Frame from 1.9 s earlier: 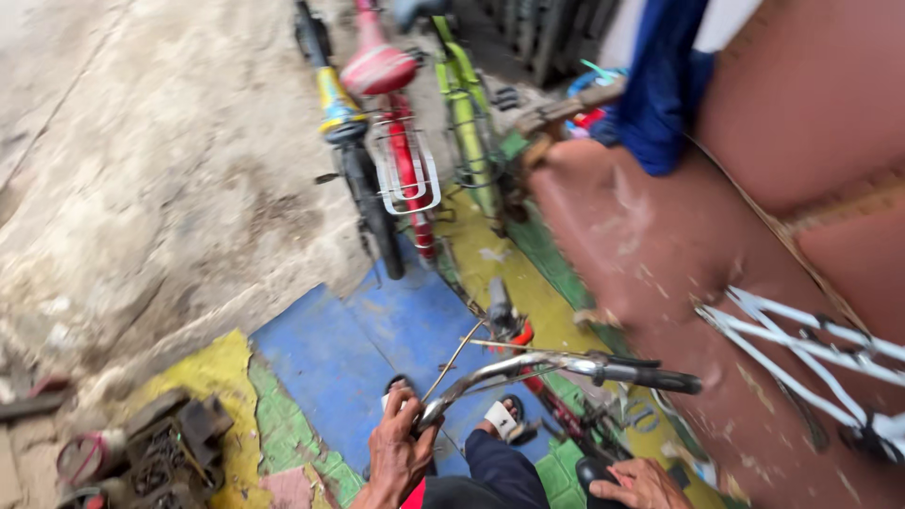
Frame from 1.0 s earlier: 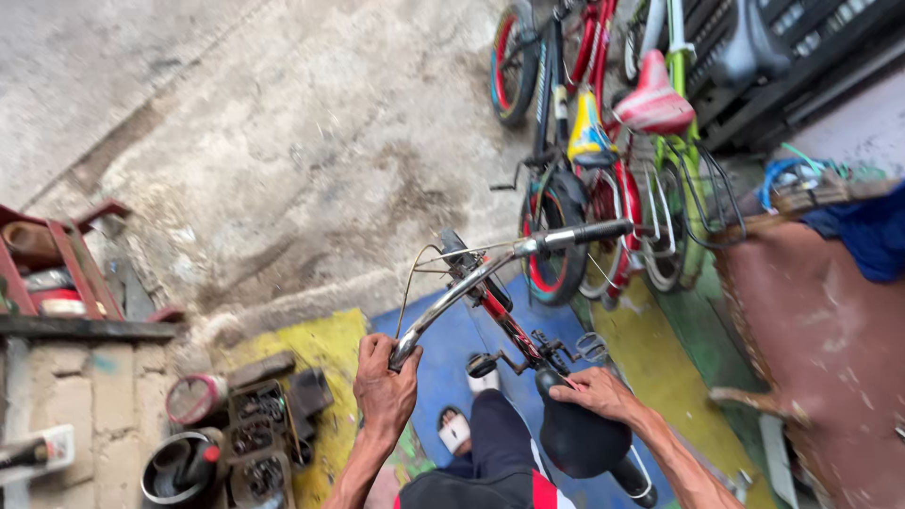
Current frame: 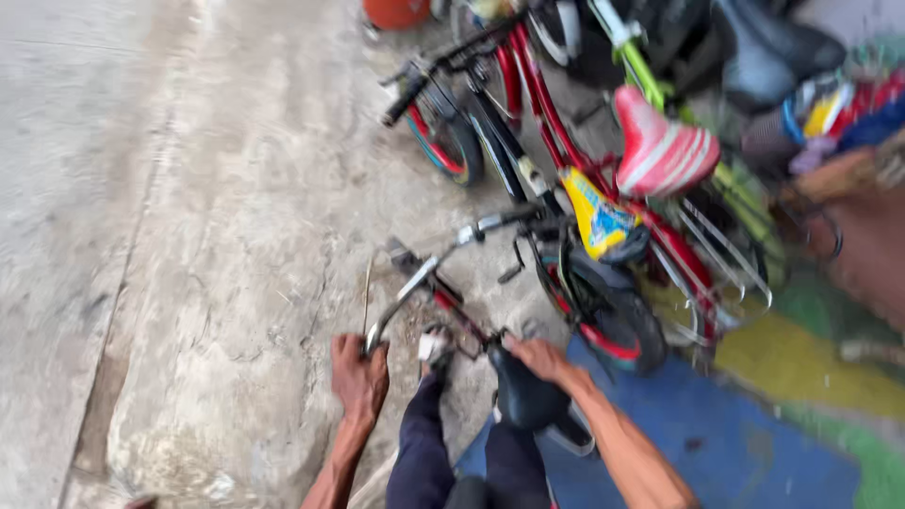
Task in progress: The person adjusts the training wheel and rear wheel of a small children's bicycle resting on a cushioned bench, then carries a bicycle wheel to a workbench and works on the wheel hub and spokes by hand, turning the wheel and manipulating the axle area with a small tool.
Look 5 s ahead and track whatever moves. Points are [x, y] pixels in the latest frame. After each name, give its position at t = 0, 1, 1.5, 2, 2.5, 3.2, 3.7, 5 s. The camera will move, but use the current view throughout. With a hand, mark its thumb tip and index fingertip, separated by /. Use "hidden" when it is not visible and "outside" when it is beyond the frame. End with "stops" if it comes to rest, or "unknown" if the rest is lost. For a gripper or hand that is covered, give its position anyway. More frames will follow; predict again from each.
small red children's bicycle with black saddle: [478, 332] [455, 249] [454, 250] [448, 235] [449, 229] [437, 223] [437, 223] hidden
pink cleaning rag: hidden hidden hidden hidden hidden [545, 320] [704, 447] outside
left hand: [384, 342]/[367, 348] [383, 226]/[371, 228] [376, 211]/[365, 207] [356, 187]/[351, 177] [370, 189]/[341, 162] [530, 328]/[534, 313] [692, 386]/[689, 395] outside
right hand: [502, 330]/[514, 354] [488, 238]/[492, 247] [523, 270]/[530, 278] [511, 320]/[515, 327] [509, 319]/[516, 322] [567, 315]/[553, 317] [773, 483]/[738, 485] outside

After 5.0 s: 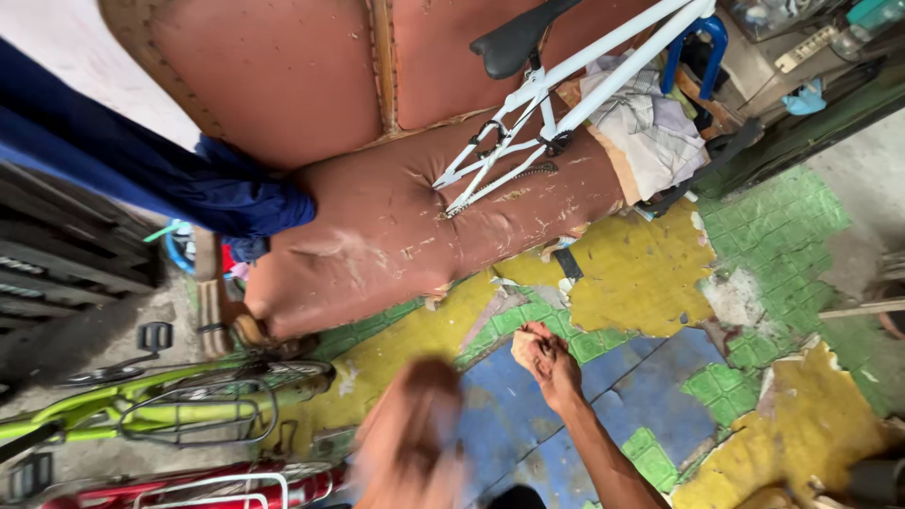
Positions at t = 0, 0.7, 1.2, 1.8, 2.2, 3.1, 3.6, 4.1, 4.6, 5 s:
pink cleaning rag: [530, 344] [552, 233] [485, 228] [440, 205] [373, 289] [279, 282] [309, 232] [352, 289] [387, 338] [381, 222]
left hand: [461, 429]/[447, 384] [462, 323]/[439, 316] [331, 290]/[295, 283] [233, 304]/[182, 313] [220, 289]/[182, 309] [230, 282]/[196, 297] [230, 280]/[196, 295] [229, 284]/[190, 298] [225, 284]/[187, 298] [225, 287]/[184, 302]
right hand: [552, 334]/[539, 325] [549, 226]/[543, 224] [462, 241]/[462, 236] [453, 190]/[450, 187] [388, 293]/[383, 297] [294, 287]/[277, 279] [309, 242]/[296, 235] [364, 265]/[352, 268] [384, 324]/[371, 328] [403, 237]/[396, 231]

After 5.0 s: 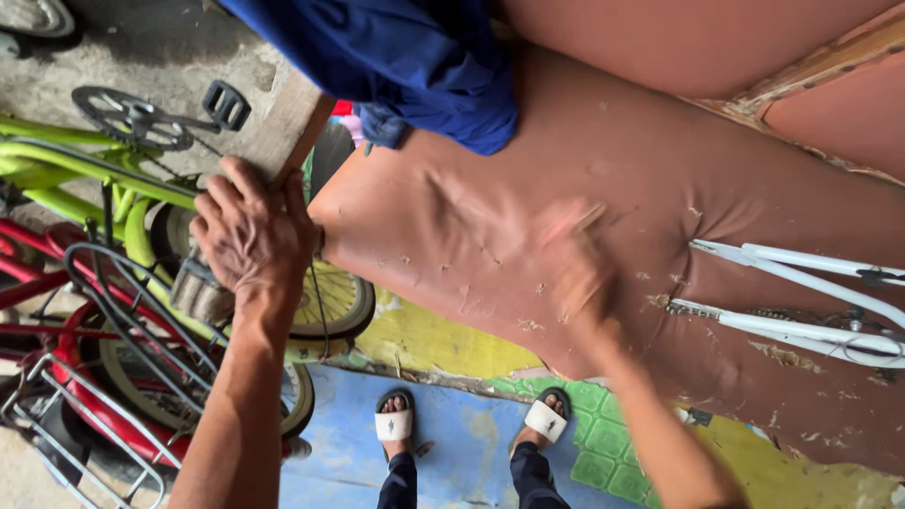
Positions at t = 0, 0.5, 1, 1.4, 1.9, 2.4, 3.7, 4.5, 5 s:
pink cleaning rag: [570, 222] [650, 352] [449, 337] [746, 177] [412, 202] [402, 160] [736, 77] [482, 221] [641, 229]
long blue cloth: [403, 68] [403, 68] [403, 68] [403, 68] [403, 68] [403, 68] [584, 15] [463, 98] [472, 113]
left hand: [297, 175]/[226, 161] [288, 170]/[208, 159] [290, 172]/[217, 157] [299, 174]/[232, 161] [305, 178]/[239, 164] [310, 178]/[247, 166] [315, 176]/[252, 163] [300, 178]/[233, 167] [298, 178]/[228, 164]
right hand: [577, 269]/[576, 255] [634, 387]/[642, 370] [474, 370]/[462, 336] [704, 199]/[717, 173] [412, 251]/[400, 233] [395, 220]/[385, 194] outside [485, 177]/[489, 149] [647, 224]/[663, 206]

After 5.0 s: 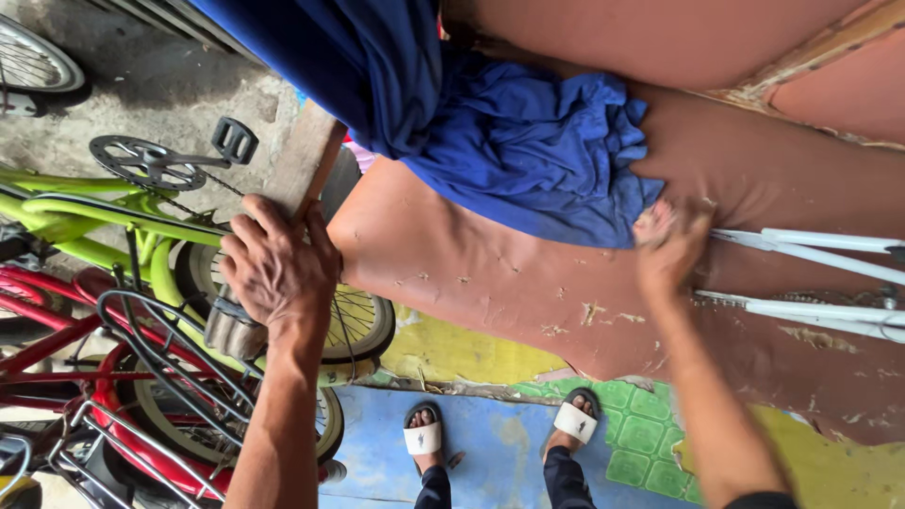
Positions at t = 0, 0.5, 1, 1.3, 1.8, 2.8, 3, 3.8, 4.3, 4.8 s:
pink cleaning rag: [656, 222] [549, 362] [791, 327] [711, 304] [760, 306] outside outside outside outside outside
left hand: [314, 206]/[246, 200] [286, 212]/[222, 201] [355, 299]/[276, 265] [430, 396]/[400, 351] [493, 425]/[467, 383] [601, 448]/[580, 413] [620, 447]/[602, 413] outside unknown
right hand: [662, 217]/[676, 197] [561, 367]/[563, 351] [808, 336]/[806, 331] [756, 290]/[745, 281] [782, 294]/[780, 285] outside outside outside outside outside

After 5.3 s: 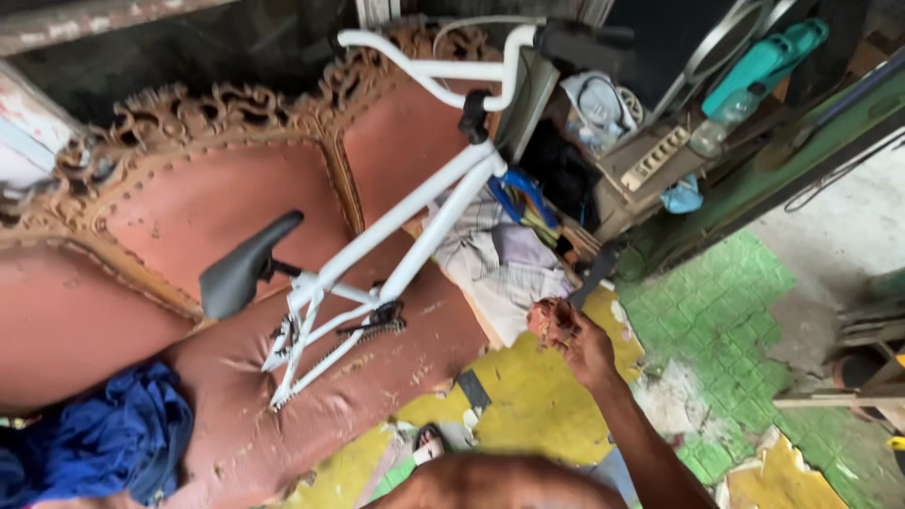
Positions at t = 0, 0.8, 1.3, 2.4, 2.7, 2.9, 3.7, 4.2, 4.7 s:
pink cleaning rag: [550, 322] [490, 167] [542, 211] [511, 201] [522, 220] [544, 237] [731, 372] [843, 502] [868, 486]
left hand: outside/[610, 501] [450, 344]/[452, 341] [486, 317]/[483, 320] [495, 229]/[478, 228] [511, 205]/[521, 207] [525, 228]/[539, 245] [766, 361]/[746, 356] outside/[858, 503] [894, 490]/[884, 495]
right hand: [577, 307]/[559, 301] [486, 154]/[486, 139] [539, 210]/[535, 194] [516, 182]/[514, 187] [523, 220]/[517, 203] [532, 262]/[530, 230] [719, 377]/[730, 356] [854, 508]/[848, 491] [892, 494]/[860, 481]

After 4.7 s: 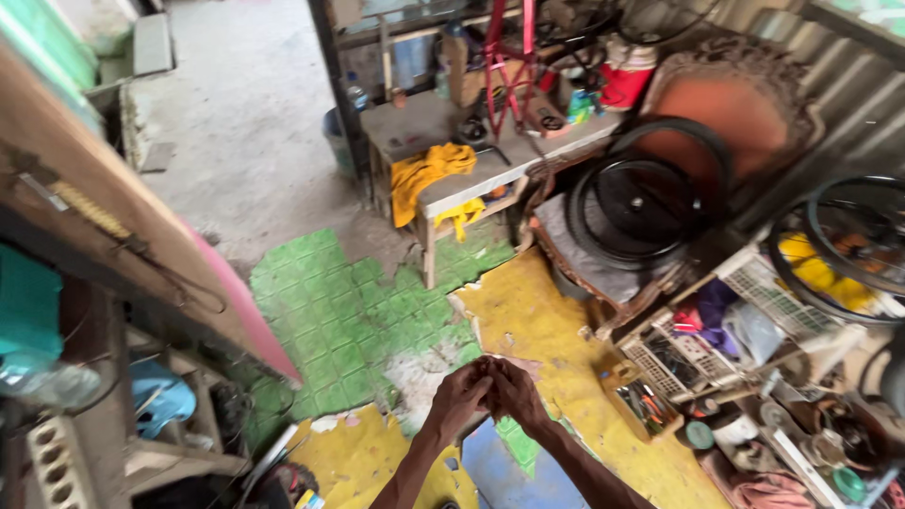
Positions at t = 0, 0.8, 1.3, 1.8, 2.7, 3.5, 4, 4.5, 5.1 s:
pink cleaning rag: [488, 382] [474, 301] [465, 247] [434, 215] [643, 210] [876, 280] [862, 276] [861, 265] [861, 266]
left hand: [490, 376]/[494, 372] [475, 296]/[473, 296] [467, 241]/[461, 248] [421, 220]/[421, 223] [525, 209]/[522, 215] [607, 202]/[602, 209] [614, 205]/[603, 213] [681, 232]/[673, 237] [764, 262]/[745, 254]
right hand: [494, 366]/[484, 374] [479, 283]/[467, 292] [468, 236]/[460, 244] [436, 200]/[426, 206] [658, 203]/[647, 209] [886, 266]/[881, 286] [878, 265]/[866, 279] [870, 253]/[866, 265] [868, 260]/[861, 269]

